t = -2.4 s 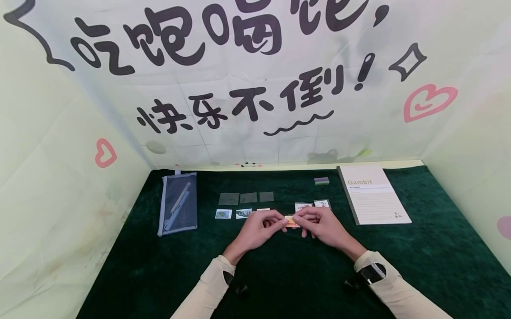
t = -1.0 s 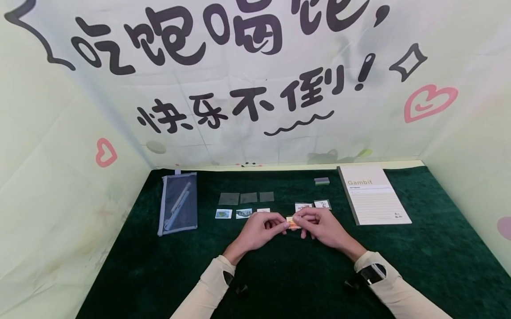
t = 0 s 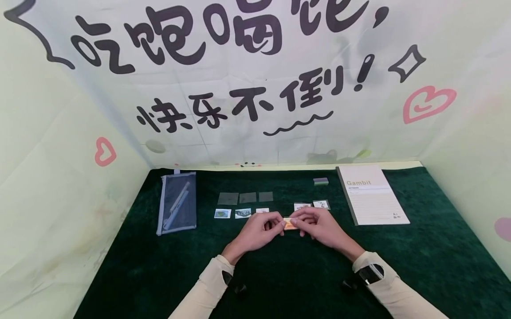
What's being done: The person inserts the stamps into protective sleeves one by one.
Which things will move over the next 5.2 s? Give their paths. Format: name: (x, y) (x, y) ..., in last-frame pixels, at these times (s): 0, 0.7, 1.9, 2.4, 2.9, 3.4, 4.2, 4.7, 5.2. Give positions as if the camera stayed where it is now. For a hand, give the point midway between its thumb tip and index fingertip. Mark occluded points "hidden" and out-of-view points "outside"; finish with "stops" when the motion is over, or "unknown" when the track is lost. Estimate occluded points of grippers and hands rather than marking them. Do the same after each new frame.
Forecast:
orange stamp: (291, 224) (286, 213) (282, 209) stops
clear stamp sleeve: (291, 223) (287, 213) (283, 209) stops
white stamp with reddish picture: (263, 210) (263, 210) (263, 212) (262, 205) (266, 203) (281, 209) stops
clear stamp sleeve: (266, 197) (266, 197) (266, 197) (266, 196) (270, 201) (291, 211) (295, 220) stops
left hand: (288, 228) (268, 211) (263, 212) (261, 204) (265, 201) (279, 206) (282, 213) stops
right hand: (293, 220) (287, 210) (269, 195) (269, 198) (276, 201) (297, 212) (299, 221) stops

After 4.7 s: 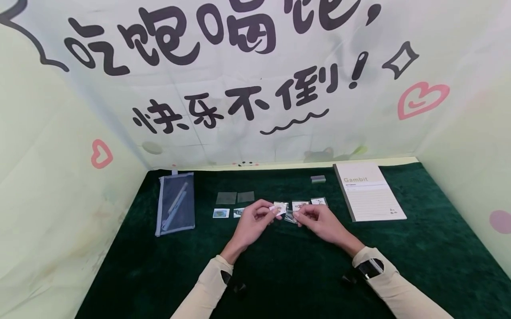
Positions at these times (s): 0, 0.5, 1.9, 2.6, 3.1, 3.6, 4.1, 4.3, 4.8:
white stamp with reddish picture: (279, 209) (279, 211) (281, 216) (285, 221) (287, 220) stops
left hand: (278, 210) (280, 211) (282, 215) (285, 221) stops

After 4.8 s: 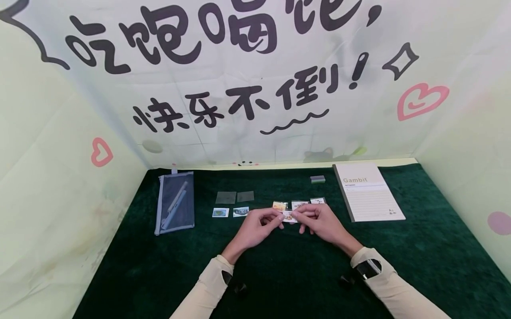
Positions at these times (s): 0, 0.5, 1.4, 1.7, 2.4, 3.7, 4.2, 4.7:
white stamp with reddish picture: (289, 216) (290, 214) (290, 218) (289, 217) (290, 218) (258, 206) (257, 207) (263, 204)
clear stamp sleeve: (290, 216) (291, 214) (290, 218) (290, 217) (291, 218) (258, 206) (257, 208) (263, 204)
left hand: (285, 219) (286, 220) (287, 221) (287, 221) (287, 223) (241, 212) stops
right hand: (294, 215) (294, 215) (294, 217) (294, 217) (294, 218) (263, 201) (263, 203) (248, 195)

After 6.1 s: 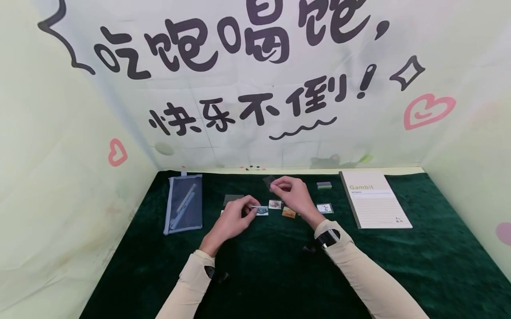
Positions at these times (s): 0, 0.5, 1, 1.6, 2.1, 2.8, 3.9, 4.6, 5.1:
blue-green stamp: (261, 211) (276, 209) (285, 216) (287, 216) (287, 215) (287, 214) (288, 217) (291, 222) (292, 220)
clear stamp sleeve: (271, 183) (293, 205) (301, 221) (301, 220) stops
left hand: (260, 209) (275, 208) (284, 214) (284, 214) (284, 214) (284, 213) (285, 215) (288, 221) (290, 221)
right hand: (272, 187) (295, 208) (302, 220) stops

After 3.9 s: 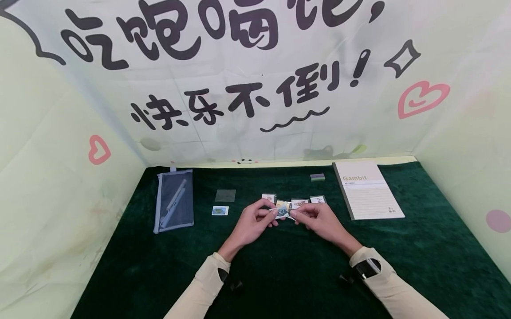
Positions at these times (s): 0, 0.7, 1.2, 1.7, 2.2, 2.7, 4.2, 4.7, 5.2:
blue-green stamp: (281, 213) (284, 218) (285, 215) (286, 217) (289, 220) (290, 220) (289, 218) stops
left hand: (278, 211) (281, 216) (283, 216) (283, 216) (285, 220) (286, 223) (285, 219) stops

